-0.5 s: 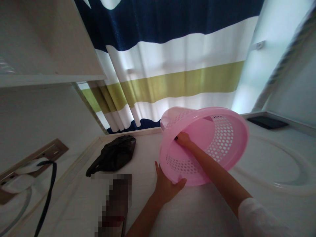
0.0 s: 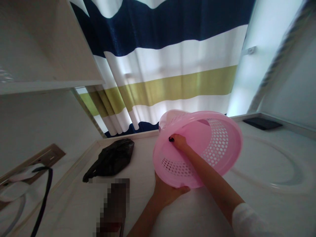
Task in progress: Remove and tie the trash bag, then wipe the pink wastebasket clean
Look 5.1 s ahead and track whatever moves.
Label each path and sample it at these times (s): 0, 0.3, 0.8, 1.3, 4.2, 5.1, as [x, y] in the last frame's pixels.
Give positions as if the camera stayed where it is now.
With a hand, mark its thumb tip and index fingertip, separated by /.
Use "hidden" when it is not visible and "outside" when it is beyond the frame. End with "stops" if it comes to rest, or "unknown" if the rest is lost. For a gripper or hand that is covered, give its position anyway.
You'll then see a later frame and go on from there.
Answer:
small black wiping cloth: [171, 139] [171, 139] [173, 143] [180, 156] [173, 143] [183, 160]
right hand: [173, 140]/[171, 139] [173, 140]/[171, 139] [175, 144]/[173, 143] [182, 157]/[180, 157] [174, 142]/[173, 141] [185, 160]/[182, 160]

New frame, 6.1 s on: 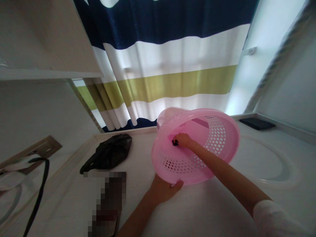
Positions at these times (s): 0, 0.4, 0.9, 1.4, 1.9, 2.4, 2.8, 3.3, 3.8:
small black wiping cloth: [175, 142] [172, 137] [171, 136] [166, 136] [170, 144] [178, 154] [175, 144] [169, 134] [177, 145]
left hand: [180, 183]/[179, 167] [178, 180]/[177, 165] [180, 181]/[177, 164] [178, 178]/[171, 159] [178, 179]/[170, 161] [177, 179]/[172, 163] [175, 178]/[171, 161] [170, 174]/[165, 157] [172, 172]/[167, 157]
right hand: [177, 142]/[175, 142] [173, 137]/[172, 136] [172, 136]/[171, 135] [168, 135]/[167, 135] [172, 144]/[171, 144] [180, 155]/[178, 156] [177, 144]/[175, 144] [172, 133]/[171, 134] [177, 145]/[177, 142]

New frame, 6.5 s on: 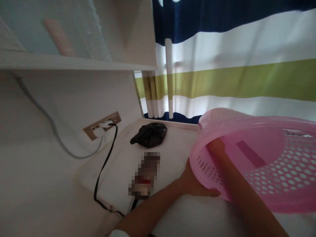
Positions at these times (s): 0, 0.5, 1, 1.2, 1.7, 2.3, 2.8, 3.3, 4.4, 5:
pink plastic wastebasket: hidden hidden [255, 155] [239, 156] [233, 154] [234, 155] [240, 155] [248, 155] stops
small black wiping cloth: hidden hidden [207, 140] [205, 141] hidden hidden [211, 139] [210, 139] hidden [218, 148]

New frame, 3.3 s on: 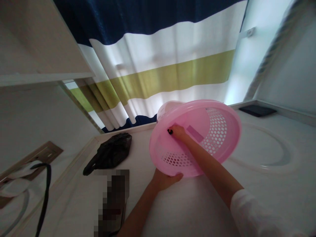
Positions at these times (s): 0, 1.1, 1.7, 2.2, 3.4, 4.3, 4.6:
small black wiping cloth: [170, 132] hidden [177, 138] [188, 153] [187, 148] [179, 137] [177, 133]
left hand: [181, 177]/[176, 161] [180, 175]/[176, 160] [179, 174]/[176, 160] [179, 174]/[177, 159] [182, 178]/[180, 162] [181, 182]/[175, 163] [179, 176]/[178, 167]

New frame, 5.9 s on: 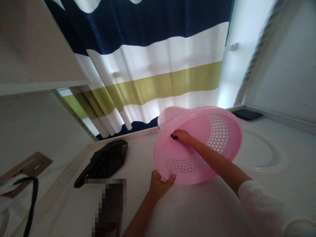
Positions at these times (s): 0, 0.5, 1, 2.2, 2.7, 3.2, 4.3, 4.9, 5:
pink plastic wastebasket: [197, 144] [197, 147] [196, 148] [187, 151] [188, 153] [192, 151] [192, 147] stops
small black wiping cloth: [174, 136] [174, 137] [176, 146] [168, 123] hidden hidden [165, 135] stops
left hand: [173, 177]/[172, 178] [172, 178]/[168, 179] [169, 178]/[166, 186] [158, 177]/[155, 165] [154, 176]/[153, 170] [157, 177]/[155, 175] [164, 175]/[159, 161] [163, 178]/[158, 163] [163, 178]/[158, 163]
right hand: [176, 137]/[174, 137] [176, 139]/[174, 138] [179, 148]/[177, 147] [169, 121]/[166, 120] unknown

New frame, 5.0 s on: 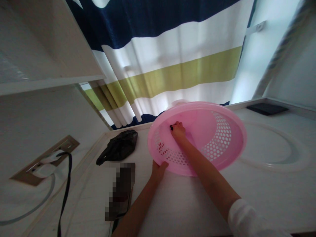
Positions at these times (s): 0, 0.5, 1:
small black wiping cloth: [172, 128] [173, 129] [178, 130]
right hand: [173, 128]/[173, 128] [175, 129]/[175, 129] [180, 131]/[180, 131]

